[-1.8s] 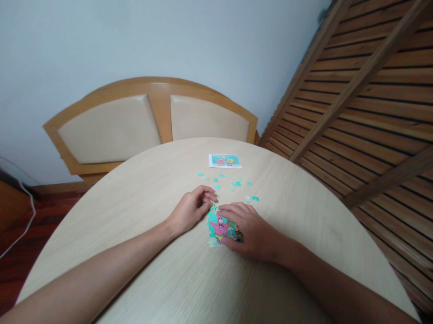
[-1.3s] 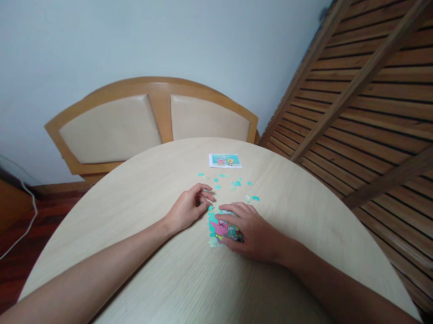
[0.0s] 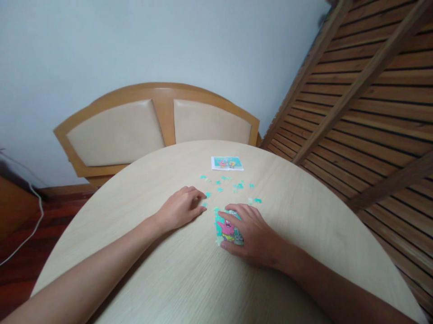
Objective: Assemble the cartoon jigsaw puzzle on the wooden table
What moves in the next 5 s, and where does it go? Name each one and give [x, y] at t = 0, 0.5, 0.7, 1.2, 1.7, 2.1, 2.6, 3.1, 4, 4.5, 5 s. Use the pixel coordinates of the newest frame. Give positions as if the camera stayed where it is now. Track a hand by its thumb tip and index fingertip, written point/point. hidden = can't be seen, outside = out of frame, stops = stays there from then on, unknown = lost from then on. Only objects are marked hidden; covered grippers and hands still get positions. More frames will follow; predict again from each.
partly assembled cartoon puzzle: [231, 229] [233, 228] [233, 228] [233, 228] [233, 228] [233, 228] [238, 227] [229, 216] stops
light green puzzle piece: [204, 206] [207, 209] [210, 210] [214, 212] [214, 210] [212, 211] hidden hidden hidden hidden hidden
pale green puzzle piece: [250, 200] [250, 200] [250, 200] [250, 200] [250, 200] [251, 201] [252, 202] [250, 200] [249, 215] stops
left hand: [204, 207]/[205, 200] [207, 210]/[208, 206] [211, 212]/[211, 208] [212, 212]/[215, 211] [211, 209]/[213, 210] [194, 196]/[195, 194] [222, 233]/[230, 221] [217, 231]/[227, 225] [212, 218]/[222, 218] stops
right hand: [223, 246]/[218, 215] [223, 245]/[219, 215] [222, 246]/[219, 215] [222, 246]/[218, 215] [224, 235]/[223, 208] [252, 202]/[246, 195] [252, 205]/[251, 200] [251, 197]/[246, 198] [251, 216]/[251, 219] [258, 215]/[249, 217] [260, 216]/[255, 219]

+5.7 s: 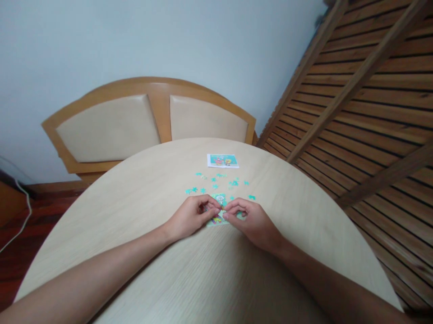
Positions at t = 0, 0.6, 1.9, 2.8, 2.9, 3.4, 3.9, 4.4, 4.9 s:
pale green puzzle piece: [223, 212] [205, 221] [205, 222] hidden hidden hidden hidden hidden hidden
dark teal puzzle piece: [252, 197] [252, 197] [252, 197] [252, 197] [252, 197] [250, 199] [236, 203] [221, 213] [221, 212]
left hand: [221, 210]/[221, 210] [206, 216]/[203, 224] [203, 220]/[203, 215] [196, 199]/[200, 191] [196, 198]/[200, 191] [196, 198]/[201, 192] [203, 199]/[207, 195] [221, 216]/[221, 217] [219, 211]/[221, 215]
right hand: [224, 213]/[224, 213] [217, 239]/[210, 227] [214, 267]/[205, 231] [249, 199]/[245, 198] [253, 197]/[251, 195] [253, 200]/[253, 199] [239, 202]/[236, 203] [226, 213]/[222, 205] [226, 213]/[221, 200]

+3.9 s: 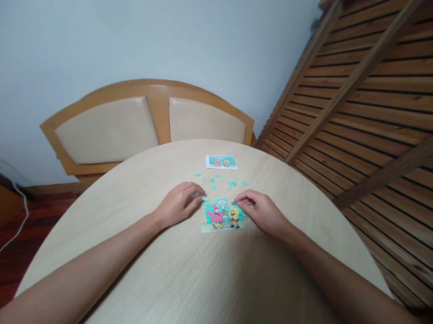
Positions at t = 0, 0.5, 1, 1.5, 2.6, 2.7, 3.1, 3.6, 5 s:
dark teal puzzle piece: [234, 203] [219, 214] [219, 212] [213, 207] [239, 209] [238, 208] [239, 213] [241, 215] [237, 210]
left hand: [202, 199]/[205, 196] [220, 216]/[219, 218] [218, 212]/[219, 215] [210, 203]/[215, 204] [215, 229]/[218, 223] [214, 228]/[216, 221] stops
right hand: [237, 203]/[234, 203] [224, 214]/[220, 206] [224, 213]/[219, 201] [221, 222]/[215, 207] [238, 205]/[240, 206] [238, 208]/[238, 207] [239, 213]/[242, 214] [243, 212]/[238, 214] [241, 211]/[233, 206]

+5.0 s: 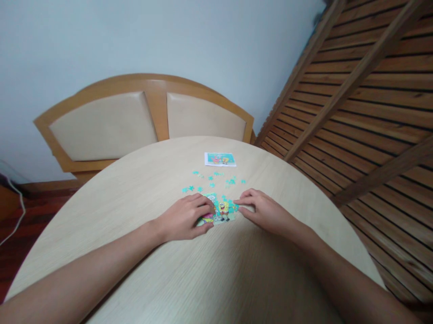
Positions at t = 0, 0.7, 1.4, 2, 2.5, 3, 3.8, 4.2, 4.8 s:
teal puzzle piece: [191, 188] [191, 188] [191, 188] [191, 189] [191, 191] [198, 206] [202, 217] [200, 217] hidden
left hand: [212, 225]/[214, 216] [212, 225]/[214, 217] [210, 214]/[212, 211] [192, 191]/[193, 190] [190, 192]/[193, 191] [199, 204]/[202, 208] [206, 217]/[204, 222] [202, 213]/[203, 214] [194, 201]/[195, 187]
right hand: [239, 208]/[232, 204] [239, 210]/[232, 206] [236, 208]/[232, 203] [227, 219]/[220, 209] [225, 230]/[215, 213] [227, 227]/[220, 215] stops

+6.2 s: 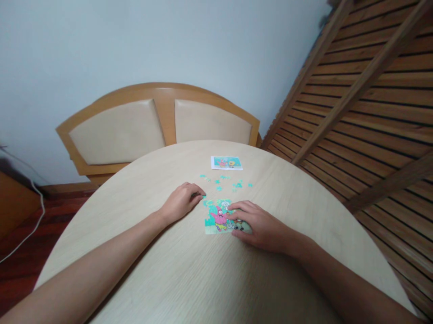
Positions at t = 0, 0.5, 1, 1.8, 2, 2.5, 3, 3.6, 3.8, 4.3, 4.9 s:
partly assembled cartoon puzzle: [224, 217] [224, 217] [224, 217] [224, 217] [224, 217] [224, 217] [224, 217] [224, 217] [226, 218] [231, 216] [234, 217]
turquoise puzzle piece: [239, 184] [239, 184] [239, 186] [249, 199] [250, 201] [246, 204] [228, 215] [218, 207] [217, 207] [216, 210] [214, 210]
left hand: [202, 197]/[204, 197] [201, 197]/[205, 197] [201, 197]/[205, 198] [201, 198]/[205, 198] [200, 198]/[205, 198] [202, 197]/[207, 197] [224, 217]/[225, 215] [216, 208]/[221, 207] [216, 207]/[218, 207] [216, 212]/[214, 213] [212, 210]/[217, 209]
right hand: [234, 232]/[226, 221] [232, 221]/[228, 206] [236, 209]/[235, 191] [251, 200]/[250, 199] [253, 201]/[250, 201] [248, 205]/[246, 203] [233, 214]/[227, 204] [228, 227]/[220, 211] [231, 228]/[223, 216] [236, 228]/[232, 218] [236, 228]/[232, 218]

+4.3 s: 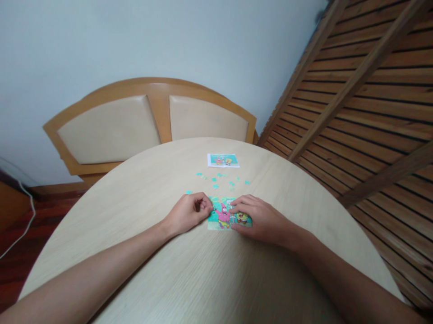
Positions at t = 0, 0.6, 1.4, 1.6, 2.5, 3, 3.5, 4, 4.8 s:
turquoise puzzle piece: [247, 183] [247, 183] [247, 183] [247, 183] [249, 190] [251, 194] [251, 196] [232, 202] [221, 209]
left hand: [212, 210]/[211, 212] [209, 209]/[214, 207] [210, 211]/[213, 212] [212, 213]/[213, 212] [210, 209]/[215, 204] [210, 210]/[214, 206] [210, 211]/[215, 207] [217, 210]/[221, 206] [219, 212]/[221, 207]
right hand: [233, 226]/[228, 215] [233, 226]/[229, 216] [233, 226]/[228, 215] [232, 223]/[228, 214] [251, 194]/[245, 187] [251, 196]/[249, 192] [251, 198]/[249, 195] [233, 202]/[233, 200] [225, 211]/[223, 207]

